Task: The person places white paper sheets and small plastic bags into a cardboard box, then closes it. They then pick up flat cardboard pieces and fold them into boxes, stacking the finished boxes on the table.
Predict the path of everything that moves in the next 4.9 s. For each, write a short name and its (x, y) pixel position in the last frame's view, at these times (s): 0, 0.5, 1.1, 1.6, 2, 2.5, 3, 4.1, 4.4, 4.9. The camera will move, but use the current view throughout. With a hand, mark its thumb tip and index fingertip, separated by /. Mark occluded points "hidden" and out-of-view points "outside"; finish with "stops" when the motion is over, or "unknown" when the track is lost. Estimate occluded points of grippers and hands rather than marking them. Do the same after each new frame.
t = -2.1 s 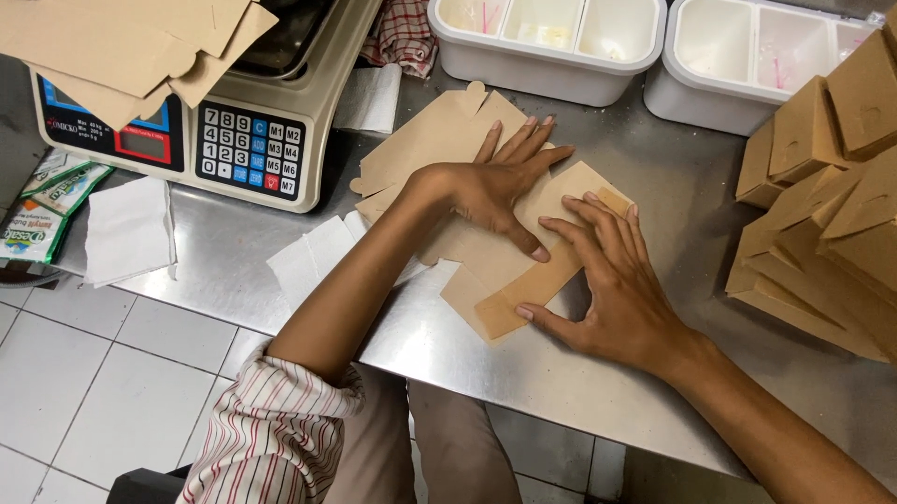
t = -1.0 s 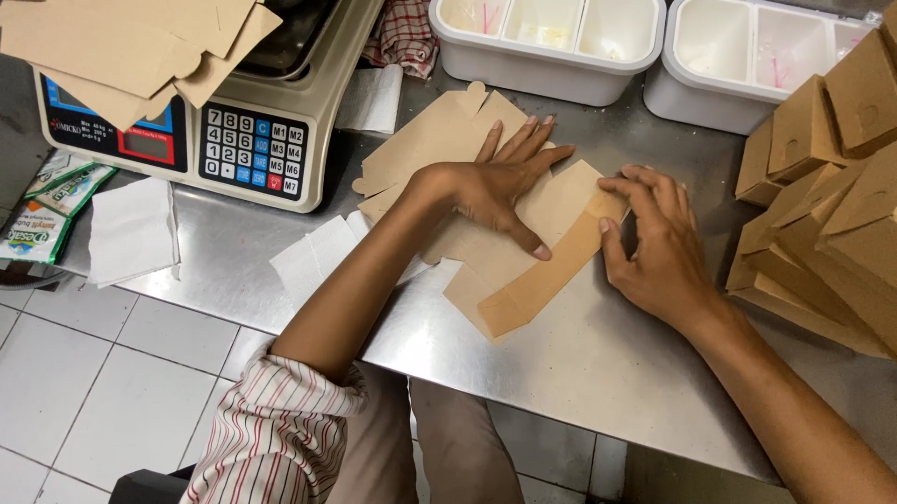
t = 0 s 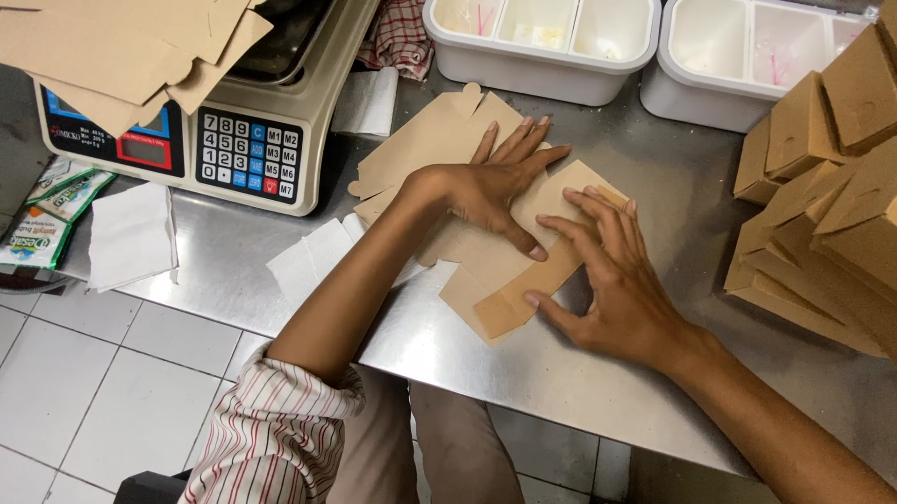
flat die-cut cardboard box blank: (491, 217) (486, 218) (487, 218) (485, 218) (486, 218) (494, 205) (491, 195) (502, 188) stops
left hand: (550, 273)/(570, 149) (547, 272)/(567, 147) (546, 273)/(568, 147) (540, 264)/(569, 146) (534, 262)/(570, 147) (572, 204)/(585, 133) (580, 258)/(573, 246) (579, 270)/(572, 249) (584, 251)/(569, 243) (595, 281)/(587, 253)
right hand: (534, 300)/(537, 221) (588, 231)/(594, 182) (565, 257)/(566, 204) (526, 309)/(535, 237) (531, 312)/(506, 263) (550, 293)/(565, 264) (569, 272)/(578, 239) (590, 250)/(586, 237) (604, 238)/(588, 221) (623, 228)/(590, 214)

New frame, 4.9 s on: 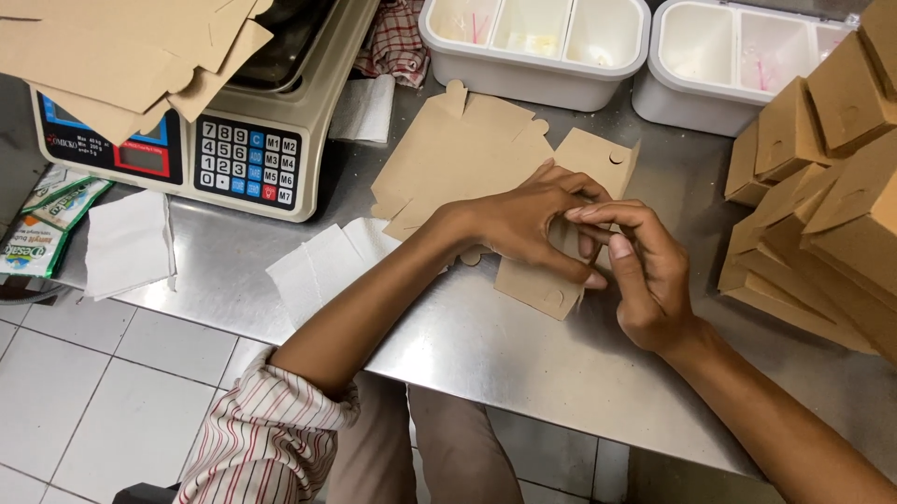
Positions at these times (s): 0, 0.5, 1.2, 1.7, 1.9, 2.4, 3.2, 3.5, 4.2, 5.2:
flat die-cut cardboard box blank: (503, 190) (504, 178) (503, 172) (501, 170) (501, 170) (501, 169) (496, 162) (495, 164) (500, 170) (504, 177)
left hand: (593, 286)/(584, 258) (586, 234)/(593, 228) (602, 191)/(604, 190) (608, 177)/(607, 174) (607, 177)/(607, 174) (611, 183)/(609, 176) (589, 137)/(587, 153) (598, 150)/(597, 155) (600, 179)/(595, 182) (587, 201)/(591, 158)
right hand: (619, 233)/(586, 220) (545, 281)/(549, 272) (579, 235)/(586, 216) (580, 246)/(568, 229) (575, 251)/(562, 226) (573, 255)/(558, 231) (632, 221)/(606, 190) (595, 217)/(608, 208) (620, 217)/(615, 212) (614, 217)/(634, 172)

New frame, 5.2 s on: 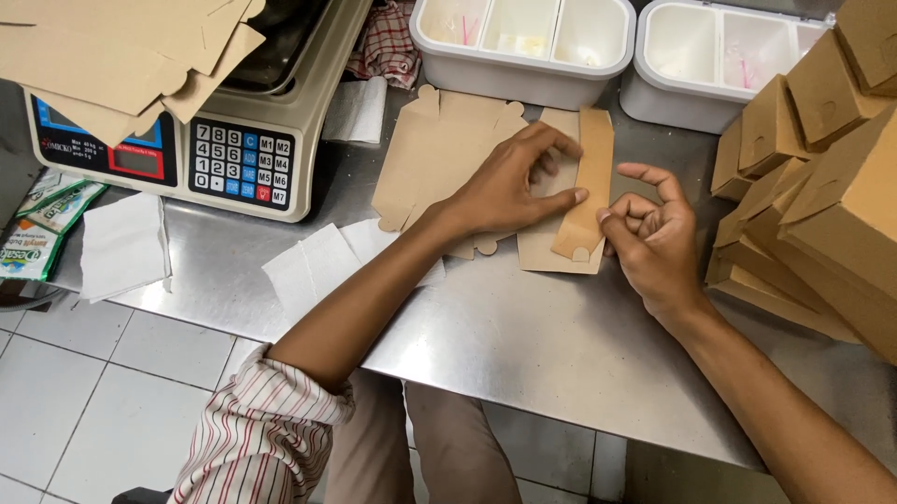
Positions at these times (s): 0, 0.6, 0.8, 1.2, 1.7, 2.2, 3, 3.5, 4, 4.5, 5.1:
flat die-cut cardboard box blank: (495, 175) (489, 179) (490, 179) (490, 177) (484, 171) (491, 171) (450, 75) (466, 100) (461, 86) (444, 83) (450, 78)
folded brown cardboard box: (846, 207) (846, 207) (846, 207) (846, 207) (846, 207) (846, 207) (846, 207) (672, 429) (695, 452) (702, 340) (683, 343)
folded brown cardboard box: (785, 234) (785, 234) (785, 234) (785, 234) (785, 234) (785, 234) (785, 234) (757, 336) (761, 318) (803, 281) (786, 292)
left hand: (576, 198)/(578, 156) (577, 216)/(592, 171) (577, 218)/(591, 170) (577, 219)/(587, 166) (577, 213)/(571, 110) (577, 196)/(562, 84) (480, 168)/(455, 33) (634, 477)/(747, 442) (665, 454)/(735, 405) (704, 350)/(764, 280) (691, 366)/(729, 274)
right hand: (602, 213)/(621, 169) (588, 220)/(589, 198) (593, 201)/(605, 178) (599, 153)/(616, 144) (549, 178)/(588, 157) (611, 167)/(605, 140) (637, 141)/(613, 135) (557, 163)/(561, 155) (546, 149)/(552, 149) (595, 319)/(526, 150) (518, 232)/(580, 175)

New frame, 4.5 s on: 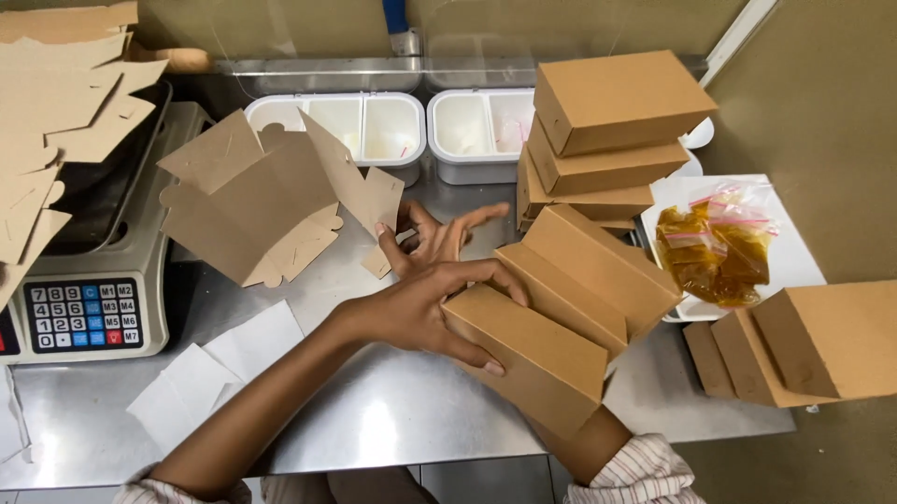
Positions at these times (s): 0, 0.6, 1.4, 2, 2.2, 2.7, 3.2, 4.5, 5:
flat die-cut cardboard box blank: (283, 196) (282, 195) (276, 182) (320, 179) (333, 180) (325, 183) (302, 185) (314, 193) (327, 214)
folded brown cardboard box: (527, 357) (513, 363) (482, 367) outside outside outside outside hidden hidden
folded brown cardboard box: (568, 297) (561, 306) (518, 292) (850, 310) (865, 335) (871, 320) (843, 315) hidden hidden
left hand: (499, 374)/(522, 311) (496, 388)/(511, 308) (475, 383)/(491, 234) outside outside outside/(873, 186) (613, 301)/(640, 259) (381, 189)/(373, 168) (395, 202)/(388, 184)
right hand: (469, 355)/(372, 231) (384, 301)/(415, 245) (381, 222)/(388, 222) (397, 220)/(395, 213) (398, 215)/(398, 210) (403, 217)/(403, 215) (381, 217)/(389, 208) (408, 209)/(410, 210) (424, 233)/(430, 241)

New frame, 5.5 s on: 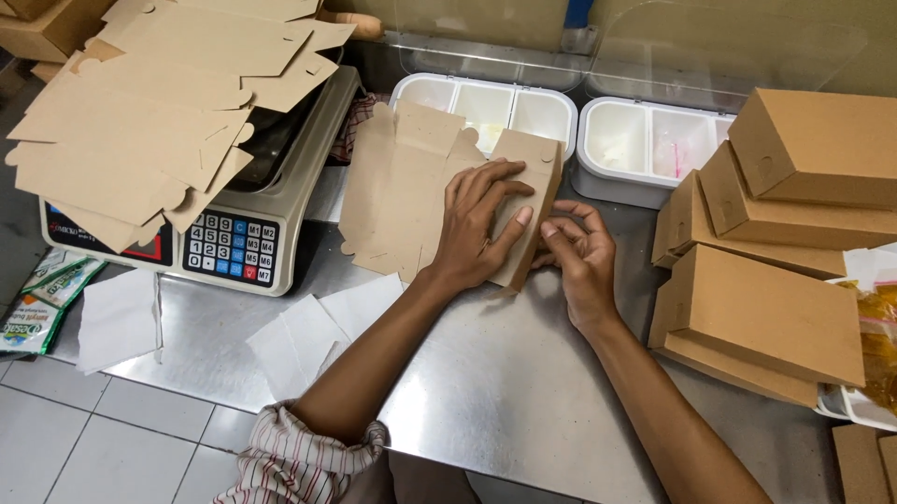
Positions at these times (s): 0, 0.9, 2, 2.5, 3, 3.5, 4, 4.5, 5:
flat die-cut cardboard box blank: (448, 200) (452, 203) (467, 185) (471, 248) (472, 263) (469, 267) (466, 271) (454, 267) (453, 265)
left hand: (532, 211)/(533, 193) (537, 222)/(542, 195) (428, 196)/(420, 146) (393, 152)/(417, 148) (536, 228)/(542, 202) (553, 259)/(542, 213) (544, 280)/(540, 212) (527, 285)/(531, 217) (526, 284)/(528, 217)
right hand: (549, 225)/(552, 209) (545, 216)/(541, 227) (542, 230)/(544, 212) (535, 259)/(549, 232) (542, 227)/(583, 193) (583, 236)/(620, 198) (574, 233)/(561, 209) (555, 277)/(548, 215) (516, 339)/(537, 225)

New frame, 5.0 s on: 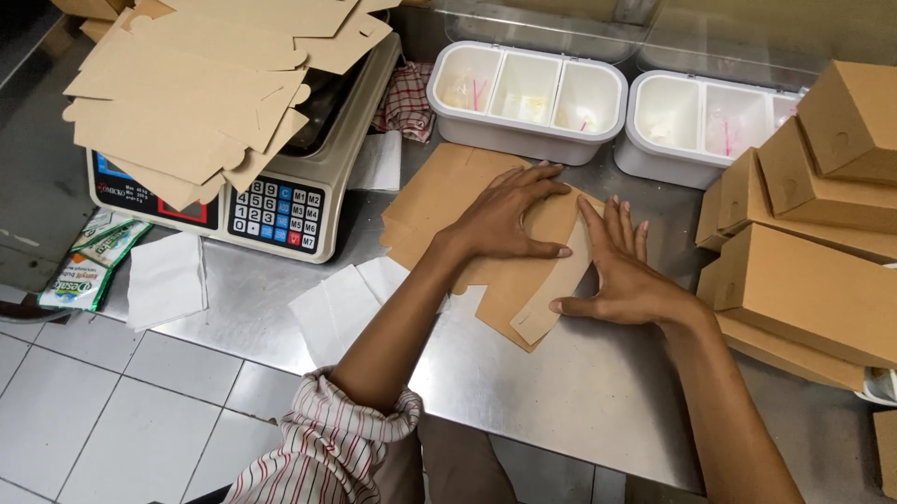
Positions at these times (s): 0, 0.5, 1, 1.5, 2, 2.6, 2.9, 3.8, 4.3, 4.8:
flat die-cut cardboard box blank: (491, 238) (489, 240) (490, 240) (489, 241) (488, 240) (489, 241) (487, 242) (500, 219) (543, 172) (531, 253)
left hand: (566, 258)/(570, 191) (567, 259)/(572, 193) (566, 260)/(572, 194) (567, 259)/(572, 193) (566, 259)/(572, 193) (567, 260)/(572, 193) (565, 259)/(573, 193) (568, 157)/(578, 134) (574, 172)/(567, 140) (613, 261)/(616, 238)
right hand: (553, 313)/(578, 201) (584, 254)/(584, 195) (577, 266)/(581, 199) (554, 312)/(577, 204) (589, 262)/(586, 197) (562, 312)/(571, 209) (563, 317)/(563, 216) (588, 260)/(582, 253) (604, 222)/(623, 201) (573, 342)/(604, 349)

